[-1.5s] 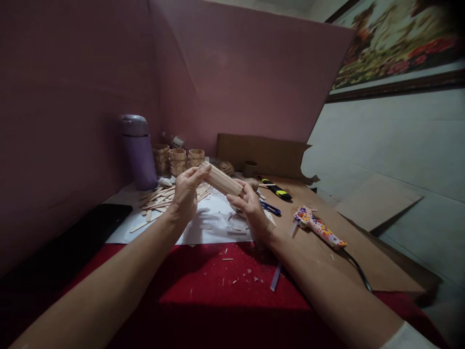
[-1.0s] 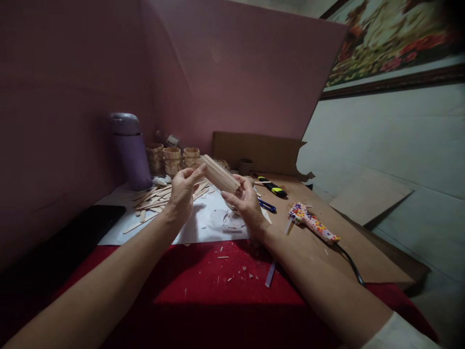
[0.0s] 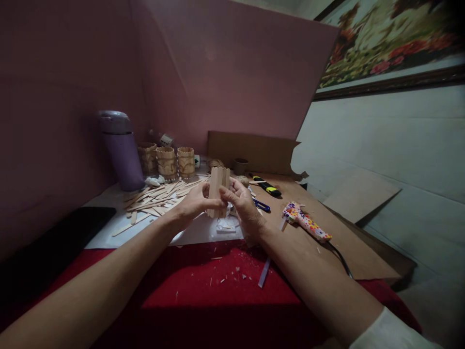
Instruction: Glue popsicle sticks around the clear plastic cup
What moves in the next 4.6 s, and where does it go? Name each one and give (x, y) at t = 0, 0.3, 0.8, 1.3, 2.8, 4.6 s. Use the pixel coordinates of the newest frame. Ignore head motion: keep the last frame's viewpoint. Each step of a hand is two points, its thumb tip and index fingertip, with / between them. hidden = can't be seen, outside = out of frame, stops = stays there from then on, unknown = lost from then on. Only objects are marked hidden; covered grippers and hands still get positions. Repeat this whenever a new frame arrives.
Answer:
left hand: (231, 204)/(228, 191) (228, 196)/(231, 188) (229, 195)/(232, 192) (224, 190)/(226, 189) (225, 187)/(224, 188) (219, 177)/(223, 183)

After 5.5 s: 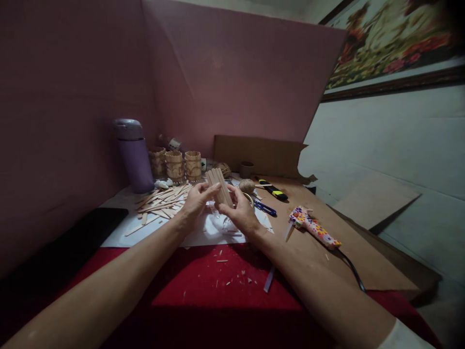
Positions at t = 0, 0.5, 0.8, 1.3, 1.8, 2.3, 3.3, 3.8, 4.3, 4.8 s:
left hand: (226, 182)/(218, 186) (223, 181)/(214, 175) (235, 202)/(219, 166) (223, 191)/(222, 162) (217, 189)/(216, 159) (214, 186)/(218, 158) (218, 187)/(220, 161) (221, 188)/(219, 157) (217, 188)/(216, 157) (221, 187)/(214, 156)
right hand: (214, 204)/(221, 185) (214, 203)/(226, 181) (222, 198)/(241, 168) (235, 201)/(244, 171) (243, 205)/(243, 195) (239, 203)/(228, 200) (237, 204)/(226, 197) (242, 204)/(232, 192) (242, 203)/(239, 187) (242, 202)/(239, 184)

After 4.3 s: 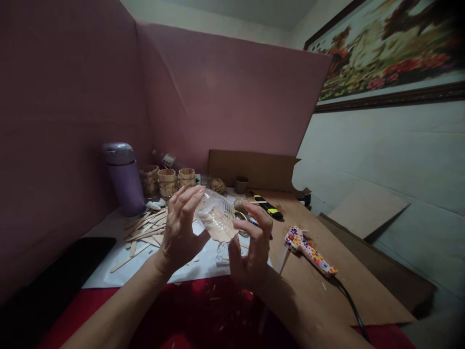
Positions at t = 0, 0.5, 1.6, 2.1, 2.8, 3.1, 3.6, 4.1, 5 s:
left hand: (212, 218)/(209, 193) (216, 221)/(207, 195) (222, 221)/(211, 193) (220, 222)/(218, 197) (220, 221)/(216, 198) (219, 219)/(217, 199) (220, 220)/(214, 197) (217, 222)/(219, 204) (223, 233)/(224, 203)
right hand: (237, 237)/(233, 223) (237, 236)/(234, 219) (245, 225)/(241, 207) (232, 224)/(217, 228) (233, 235)/(218, 237) (234, 236)/(214, 228) (235, 233)/(221, 232) (241, 233)/(228, 229) (226, 238)/(223, 239)

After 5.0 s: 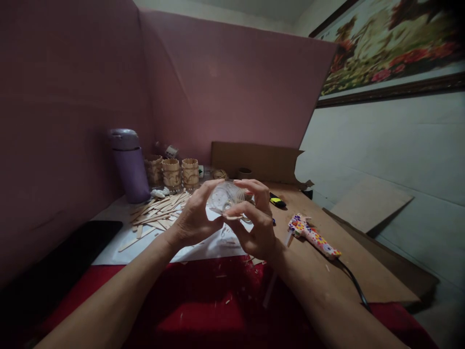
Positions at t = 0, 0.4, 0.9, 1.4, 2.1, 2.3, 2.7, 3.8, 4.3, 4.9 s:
left hand: (227, 214)/(228, 184) (231, 219)/(230, 192) (231, 225)/(230, 198) (227, 213)/(218, 192) (178, 170)/(176, 169) (176, 172)/(176, 170) (175, 173)/(176, 173) unknown
right hand: (230, 217)/(228, 217) (226, 214)/(225, 216) (225, 211)/(229, 211) (208, 224)/(218, 195) (217, 212)/(230, 190) (216, 213)/(231, 190) (215, 216)/(228, 190) (212, 220)/(225, 191) stops

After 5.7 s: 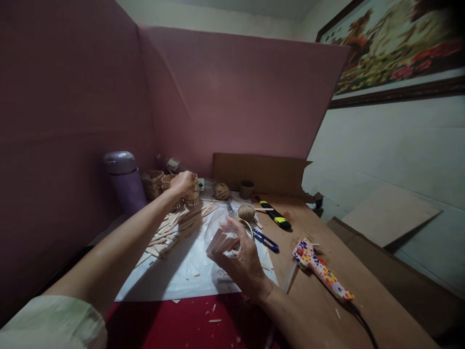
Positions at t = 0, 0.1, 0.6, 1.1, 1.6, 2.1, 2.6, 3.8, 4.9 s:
clear plastic cup with popsicle sticks: (221, 236) (221, 236) (221, 235) (221, 237) (222, 235) (236, 220) (214, 224) (208, 225) (210, 230)
left hand: (191, 187)/(195, 184) (192, 187)/(196, 184) (191, 187)/(195, 183) (194, 188)/(197, 185) (197, 187)/(199, 180) (223, 195)/(222, 203) (223, 228)/(223, 222) (217, 224)/(218, 223) (221, 233)/(206, 208)
right hand: (208, 252)/(224, 217) (208, 252)/(224, 217) (207, 254)/(224, 217) (207, 253)/(223, 218) (207, 253)/(225, 217) (222, 231)/(233, 215) (217, 233)/(225, 215) (222, 238)/(214, 233) (237, 224)/(234, 219)

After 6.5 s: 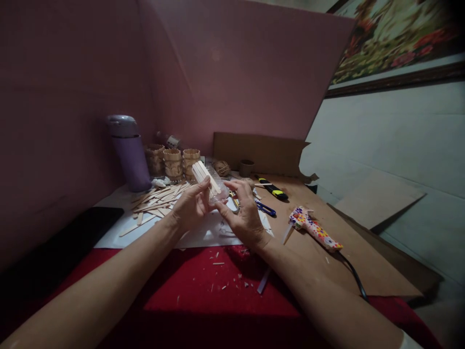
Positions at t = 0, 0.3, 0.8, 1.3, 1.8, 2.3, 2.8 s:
left hand: (213, 178)/(213, 180) (213, 179)/(215, 179) (217, 184)/(219, 181) (221, 184)/(220, 176) (220, 184)/(218, 179) (211, 177)/(217, 177) (208, 175)/(225, 179)

